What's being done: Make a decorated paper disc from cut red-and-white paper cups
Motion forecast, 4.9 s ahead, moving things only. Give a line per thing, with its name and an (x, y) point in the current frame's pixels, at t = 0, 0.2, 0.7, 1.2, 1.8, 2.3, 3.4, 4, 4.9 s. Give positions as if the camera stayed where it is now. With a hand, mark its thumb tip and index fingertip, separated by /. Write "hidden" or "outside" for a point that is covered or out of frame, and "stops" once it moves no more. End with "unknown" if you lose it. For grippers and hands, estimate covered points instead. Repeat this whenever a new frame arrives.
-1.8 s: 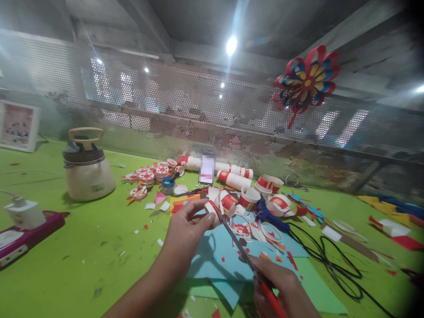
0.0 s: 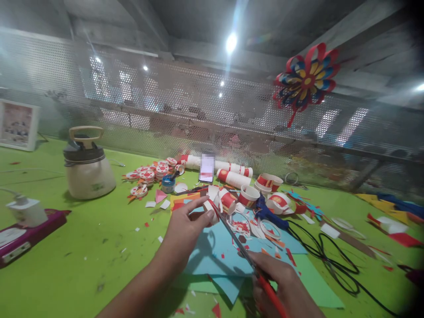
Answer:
right hand: (259, 287)/(239, 275) (254, 280)/(237, 264) (257, 283)/(238, 268) (252, 280)/(237, 270) (251, 281)/(237, 273) (257, 286)/(242, 276) (245, 281)/(238, 275) (251, 281)/(243, 283) (249, 278)/(238, 274)

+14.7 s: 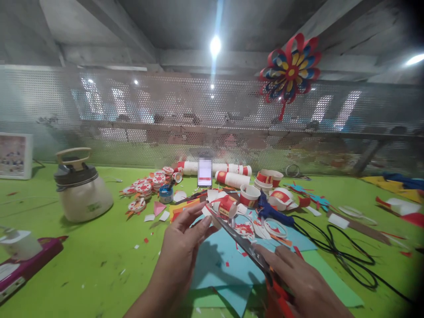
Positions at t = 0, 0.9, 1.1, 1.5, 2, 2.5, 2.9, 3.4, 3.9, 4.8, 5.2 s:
scissors with red and yellow handles: (262, 264) (265, 268) (266, 262) (264, 268) (263, 267) (262, 266) (262, 267) (270, 262) (262, 266) (262, 266) (269, 255)
right hand: (272, 279)/(252, 247) (270, 282)/(252, 254) (268, 274)/(252, 248) (269, 284)/(247, 255) (269, 283)/(250, 250) (270, 283)/(251, 250) (271, 284)/(250, 254) (272, 274)/(253, 247) (269, 282)/(250, 250) (270, 279)/(253, 251) (269, 265)/(252, 243)

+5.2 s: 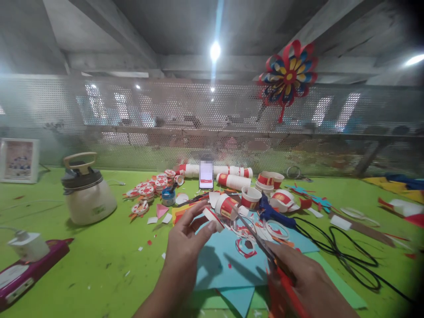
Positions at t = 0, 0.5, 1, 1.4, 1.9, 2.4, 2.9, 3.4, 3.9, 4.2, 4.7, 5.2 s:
scissors with red and yellow handles: (271, 256) (265, 261) (262, 264) (263, 264) (265, 266) (275, 256) (271, 254) (248, 270) (221, 254) (233, 262) (248, 258) (256, 245)
round red-and-white paper cup base: (213, 219) (209, 219) (212, 220) (214, 221) (215, 223) (215, 222) (215, 224) (198, 213) (199, 213) (202, 215) (200, 213) (205, 234)
left hand: (217, 220)/(208, 203) (216, 218)/(207, 204) (220, 224)/(213, 205) (221, 225)/(214, 205) (221, 226)/(214, 207) (221, 224)/(211, 205) (211, 220)/(211, 208) (192, 207)/(202, 194) (201, 213)/(202, 198) (214, 223)/(206, 204) (211, 216)/(205, 217) (218, 236)/(207, 240)
right hand: (271, 266)/(254, 244) (264, 275)/(245, 252) (267, 281)/(251, 250) (272, 278)/(254, 251) (273, 282)/(253, 251) (270, 262)/(256, 242) (266, 256)/(254, 245) (248, 285)/(242, 261) (210, 267)/(211, 249) (216, 270)/(220, 258) (238, 260)/(238, 248) (261, 250)/(250, 235)

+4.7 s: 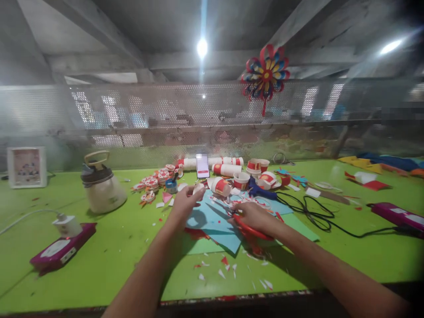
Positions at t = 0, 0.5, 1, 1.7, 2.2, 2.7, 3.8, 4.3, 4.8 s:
scissors with red and yellow handles: (238, 221) (244, 211) (253, 215) stops
round red-and-white paper cup base: (199, 189) (205, 205) (208, 211) (222, 219) (229, 227) (226, 227) (229, 228) (221, 223) (221, 221)
left hand: (208, 189)/(203, 193) (214, 205)/(206, 210) (216, 210)/(211, 216) (229, 225)/(226, 217) (236, 240)/(231, 210) (225, 237)/(232, 211) (234, 236)/(230, 222) (221, 227)/(223, 212) (207, 204)/(207, 200)
right hand: (230, 222)/(231, 216) (247, 213)/(240, 206) (263, 219)/(252, 212) (259, 220)/(253, 212) (241, 222)/(237, 223) (234, 220)/(232, 226) (250, 193)/(248, 197) (247, 200)/(245, 204) (242, 253)/(221, 234)

